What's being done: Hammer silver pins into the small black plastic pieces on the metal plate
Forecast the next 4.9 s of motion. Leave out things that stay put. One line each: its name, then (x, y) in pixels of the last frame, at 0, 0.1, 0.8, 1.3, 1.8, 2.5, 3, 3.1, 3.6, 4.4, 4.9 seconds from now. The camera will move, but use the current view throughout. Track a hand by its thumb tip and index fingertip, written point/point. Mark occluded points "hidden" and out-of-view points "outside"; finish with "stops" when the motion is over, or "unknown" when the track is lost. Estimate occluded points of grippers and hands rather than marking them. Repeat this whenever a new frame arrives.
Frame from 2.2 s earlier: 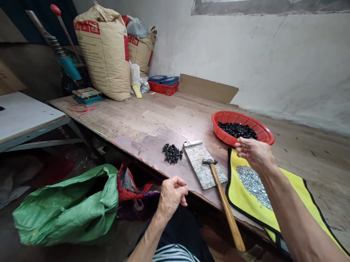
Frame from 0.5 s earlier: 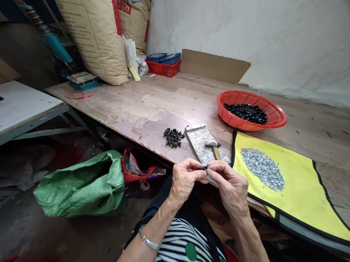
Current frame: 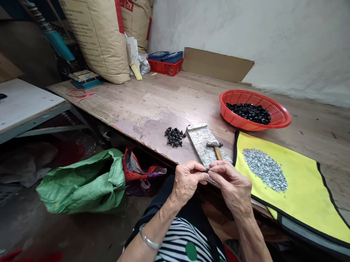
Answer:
wooden-handled hammer: (220, 159) (220, 159) (220, 159) (220, 159) (230, 181) (231, 176) (226, 180) (228, 177) (244, 178) (221, 179) (226, 165)
small black plastic piece: (206, 170) (206, 171) (210, 178) (211, 175) (202, 162) (201, 161) (200, 161) (201, 160) (201, 160) (199, 161) (199, 169)
tiny silver pin: (208, 170) (208, 171) (211, 178) (212, 175) hidden hidden hidden hidden hidden hidden hidden
left hand: (210, 175)/(207, 172) (211, 176)/(208, 173) (214, 179)/(212, 179) (213, 175)/(208, 173) (205, 160)/(200, 159) (202, 163)/(200, 161) (202, 164)/(199, 160) (201, 165)/(199, 160) (202, 165)/(197, 157) (203, 164)/(196, 156) (201, 173)/(194, 162)
right hand: (210, 170)/(211, 175) (209, 171)/(212, 175) (211, 178)/(215, 179) (220, 173)/(221, 171) (220, 172)/(222, 173) (231, 185)/(231, 180) (233, 185)/(229, 179) (233, 185)/(231, 177) (235, 185)/(238, 172) (227, 188)/(225, 178) (222, 164)/(222, 162)

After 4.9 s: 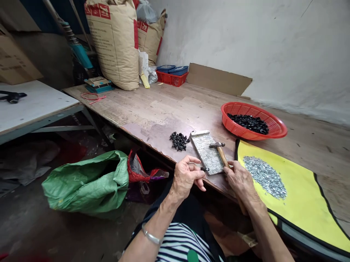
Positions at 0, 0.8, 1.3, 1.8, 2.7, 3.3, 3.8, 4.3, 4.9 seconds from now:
wooden-handled hammer: (228, 169) (230, 161) stops
small black plastic piece: hidden hidden hidden hidden (193, 143) (197, 158) (200, 160) (209, 168) (207, 169)
left hand: (206, 172)/(198, 163) (201, 175)/(195, 169) (204, 173)/(198, 166) (184, 161)/(183, 161) (196, 142)/(190, 144) (198, 158)/(194, 156) (203, 160)/(196, 159) (212, 167)/(205, 165) (211, 170)/(207, 170)
right hand: (225, 167)/(224, 166) (211, 174)/(205, 172) (208, 166)/(209, 176) (259, 154)/(260, 156) unknown

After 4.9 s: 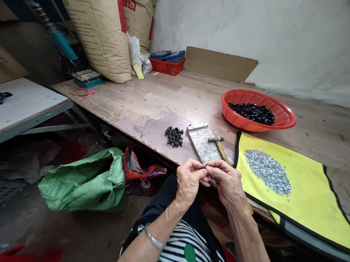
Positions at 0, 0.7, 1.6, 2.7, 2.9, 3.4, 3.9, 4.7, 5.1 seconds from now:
wooden-handled hammer: (226, 160) (226, 160) (228, 165) (234, 169) (219, 172) (233, 167) (231, 170) (219, 174) (223, 172)
small black plastic piece: (203, 168) (202, 167) (200, 164) (200, 157) stops
left hand: (208, 170)/(204, 169) (206, 170)/(201, 168) (204, 165)/(198, 165) (205, 159)/(199, 157) stops
right hand: (207, 168)/(208, 166) (205, 168)/(206, 167) (224, 165)/(227, 165) (231, 178)/(229, 171) (225, 179)/(222, 179) (234, 178)/(231, 167) (232, 179)/(230, 169) (226, 181)/(224, 170) (226, 181)/(224, 170)

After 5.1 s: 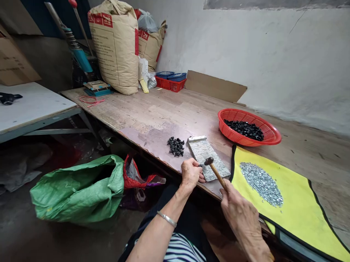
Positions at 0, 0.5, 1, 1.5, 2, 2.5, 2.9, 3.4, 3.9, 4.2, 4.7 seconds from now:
wooden-handled hammer: (221, 181) (229, 181) (233, 188) (233, 188) (230, 180) (234, 190) (227, 183) (224, 186) (232, 186) (232, 187) (232, 193)
small black plastic piece: (200, 165) (196, 178) (198, 188) (197, 187) (200, 172) stops
left hand: (203, 168)/(198, 166) (198, 182)/(193, 180) (196, 190)/(197, 191) (198, 191)/(196, 188) (204, 175)/(199, 173) (203, 173)/(197, 172) (205, 173)/(203, 170) (204, 174)/(200, 170) stops
right hand: (224, 190)/(222, 180) (225, 179)/(224, 175) (197, 194)/(195, 187) (200, 190)/(196, 186) (228, 184)/(231, 187) (227, 178)/(225, 181) (225, 191)/(225, 193) (228, 196)/(225, 192) (231, 194)/(230, 188) (231, 195)/(230, 186) (231, 198)/(231, 187)

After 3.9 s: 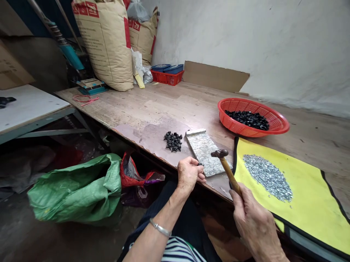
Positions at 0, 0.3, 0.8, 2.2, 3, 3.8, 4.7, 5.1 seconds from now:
wooden-handled hammer: (234, 181) (234, 182) (234, 188) (234, 193) (226, 185) (232, 186) (235, 188) (235, 188)
small black plastic piece: (200, 164) (200, 165) (200, 166) (199, 165) (201, 166) (200, 166) (203, 186) (198, 190)
left hand: (204, 168)/(199, 164) (202, 169)/(199, 164) (204, 170)/(199, 166) (203, 169)/(196, 165) (202, 170)/(200, 166) (203, 170)/(199, 166) (197, 191)/(209, 197) (195, 194)/(204, 203)
right hand: (233, 190)/(232, 183) (232, 191)/(232, 181) (232, 195)/(233, 182) (227, 187)/(227, 182) (229, 194)/(226, 183) (228, 190)/(227, 182) (217, 190)/(216, 179) (199, 194)/(198, 185)

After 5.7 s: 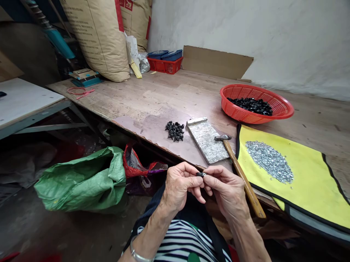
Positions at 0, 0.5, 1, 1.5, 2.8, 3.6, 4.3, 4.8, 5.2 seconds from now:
small black plastic piece: (201, 175) (200, 173) (200, 179) (203, 187) (206, 195) (205, 185) stops
tiny silver pin: (203, 175) (202, 173) (202, 181) (206, 190) (207, 197) (207, 187) stops
left hand: (205, 178)/(198, 176) (203, 176)/(197, 175) (200, 180)/(199, 176) (205, 189)/(205, 183) (206, 196)/(207, 191) (208, 188)/(203, 183) (209, 189)/(200, 186) (211, 190)/(201, 187) (208, 191)/(199, 187)
right hand: (204, 176)/(206, 174) (203, 176)/(204, 170) (205, 181)/(205, 182) (209, 189)/(210, 192) (207, 198)/(212, 196) (207, 192)/(210, 185) (205, 188)/(207, 185) stops

